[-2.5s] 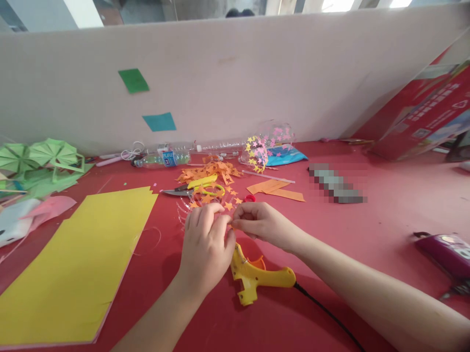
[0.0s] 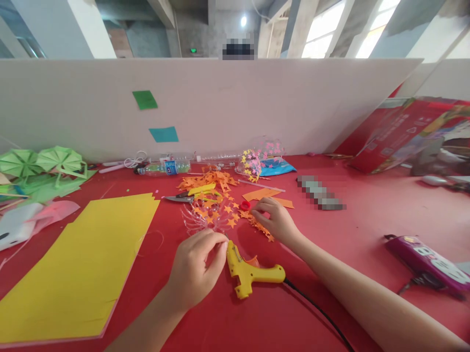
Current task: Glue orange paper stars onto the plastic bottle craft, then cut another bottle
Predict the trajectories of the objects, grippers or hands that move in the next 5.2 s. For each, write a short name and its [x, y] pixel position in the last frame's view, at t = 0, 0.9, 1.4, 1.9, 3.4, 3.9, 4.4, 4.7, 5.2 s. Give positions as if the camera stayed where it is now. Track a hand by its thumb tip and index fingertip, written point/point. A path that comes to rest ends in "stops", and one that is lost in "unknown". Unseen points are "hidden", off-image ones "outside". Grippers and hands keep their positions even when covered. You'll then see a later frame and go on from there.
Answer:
yellow hot glue gun: [248, 273] [246, 272] [250, 295] hidden [261, 249] [261, 249] [242, 277] [233, 281] [237, 281]
orange paper star: hidden [224, 245] [194, 221] [208, 229] [209, 231] [209, 231] [199, 227] [211, 232] [223, 247]
left hand: [224, 242]/[230, 247] [217, 244]/[218, 256] [190, 222]/[192, 230] [201, 229]/[203, 238] [204, 230]/[205, 240] [204, 229]/[205, 239] [194, 226]/[196, 236] [207, 230]/[207, 241] [220, 245]/[219, 253]
right hand: [253, 211]/[252, 219] [254, 278]/[252, 266] [260, 303]/[249, 287] unknown

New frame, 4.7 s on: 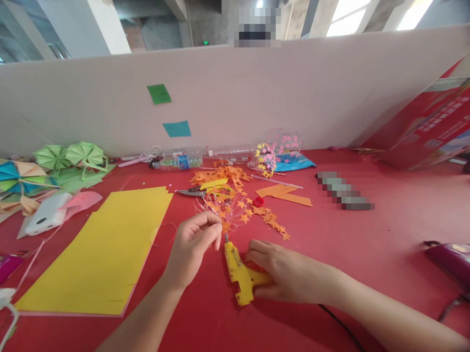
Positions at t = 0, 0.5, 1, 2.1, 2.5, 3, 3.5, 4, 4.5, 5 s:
orange paper star: [224, 227] [236, 242] [247, 222] [240, 234] [240, 231] [238, 232] [237, 229] [233, 227] [226, 229] [227, 228]
left hand: [219, 224]/[219, 235] [233, 240]/[231, 249] [229, 229]/[231, 222] [231, 230]/[238, 227] [231, 231]/[239, 228] [231, 230]/[239, 227] [229, 231]/[237, 227] [229, 228]/[234, 223] [213, 216]/[216, 215] [195, 198]/[198, 197]
right hand: [255, 290]/[249, 273] [246, 246]/[237, 243] [255, 221]/[253, 227] [249, 236]/[246, 240] [250, 231]/[246, 237] [248, 232]/[242, 235] [248, 235]/[241, 238] [258, 224]/[247, 224] [277, 203]/[273, 207] [240, 211]/[243, 203]

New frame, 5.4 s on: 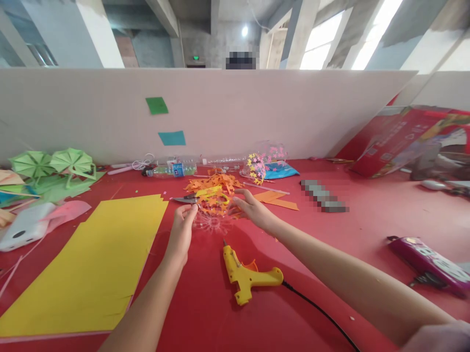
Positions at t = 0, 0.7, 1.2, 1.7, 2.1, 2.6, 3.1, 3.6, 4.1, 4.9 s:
yellow hot glue gun: [247, 278] [247, 278] [247, 278] [247, 278] [247, 278] [247, 278] [240, 293] [283, 244] [274, 244] [275, 226]
orange paper star: hidden hidden hidden hidden [244, 240] [242, 244] [213, 219] [231, 229] [248, 248] hidden
left hand: [195, 204]/[192, 207] [190, 204]/[180, 200] [224, 235]/[228, 224] [228, 238]/[235, 234] [241, 243]/[241, 249] [237, 244]/[237, 256] [209, 221]/[211, 229] [228, 232]/[232, 236] [245, 247]/[248, 255] [247, 264]/[248, 269]
right hand: [232, 198]/[232, 195] [256, 217]/[255, 218] [249, 220]/[246, 217] [248, 221]/[249, 230] [250, 236]/[249, 242] [250, 243]/[248, 247] [261, 293]/[249, 288] [261, 246]/[266, 248] [258, 247]/[267, 254] [262, 231]/[266, 237]

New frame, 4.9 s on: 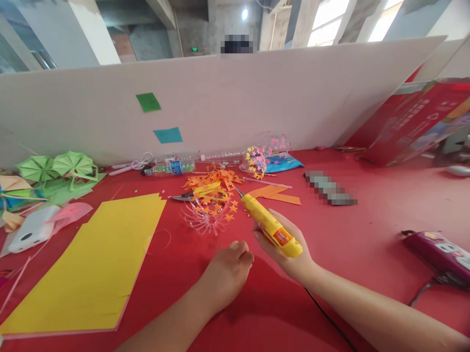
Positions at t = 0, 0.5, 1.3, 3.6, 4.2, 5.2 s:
yellow hot glue gun: [270, 225] [270, 224] [267, 225] [279, 217] [279, 211] [265, 240]
left hand: [245, 263]/[246, 268] [239, 261]/[246, 266] [238, 262]/[249, 257] [282, 319]/[279, 310] [244, 273]/[244, 273] [245, 243]/[243, 249]
right hand: [257, 230]/[261, 237] [257, 229]/[263, 237] [256, 229]/[261, 238] [260, 225]/[264, 227] [264, 218]/[265, 220] [249, 247]/[256, 250]

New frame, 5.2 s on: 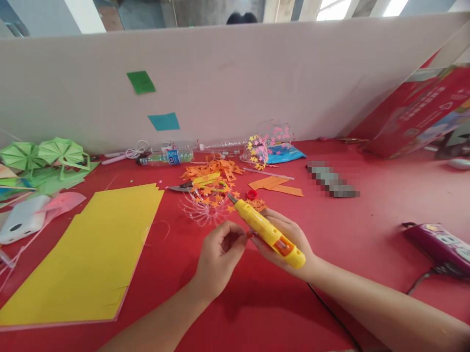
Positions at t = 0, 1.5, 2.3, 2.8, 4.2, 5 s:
yellow hot glue gun: [269, 233] [272, 236] [271, 236] hidden [242, 249] [248, 261]
orange paper star: [249, 234] [218, 212] [218, 212] [218, 213] [227, 223] [245, 248]
left hand: [247, 236]/[245, 241] [217, 215]/[218, 217] [216, 216]/[218, 219] [216, 215]/[218, 220] [221, 225]/[223, 229] [243, 249]/[243, 253]
right hand: [251, 239]/[258, 242] [260, 244]/[271, 253] [257, 244]/[266, 250] unknown

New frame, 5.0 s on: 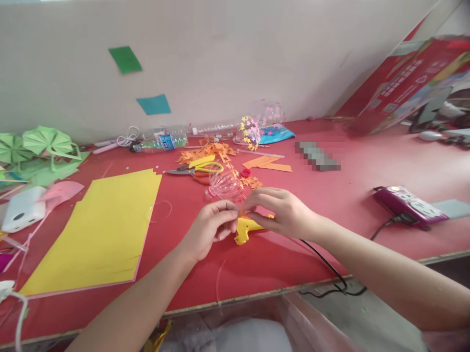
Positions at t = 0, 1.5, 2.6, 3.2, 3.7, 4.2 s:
clear fringed plastic bottle craft with orange stars: [226, 185] [207, 182] [200, 183] [193, 187] [193, 187] [199, 185]
orange paper star: [242, 211] hidden [224, 169] [214, 171] [217, 179] [222, 189]
left hand: [240, 212]/[239, 216] [205, 199]/[194, 192] [202, 197]/[189, 190] [173, 205]/[166, 188] [210, 198]/[210, 190] [213, 194]/[211, 192]
right hand: [250, 212]/[245, 212] [231, 196]/[233, 199] [228, 172]/[232, 172] [216, 171]/[220, 172] [222, 178]/[225, 180] [229, 188]/[227, 192]

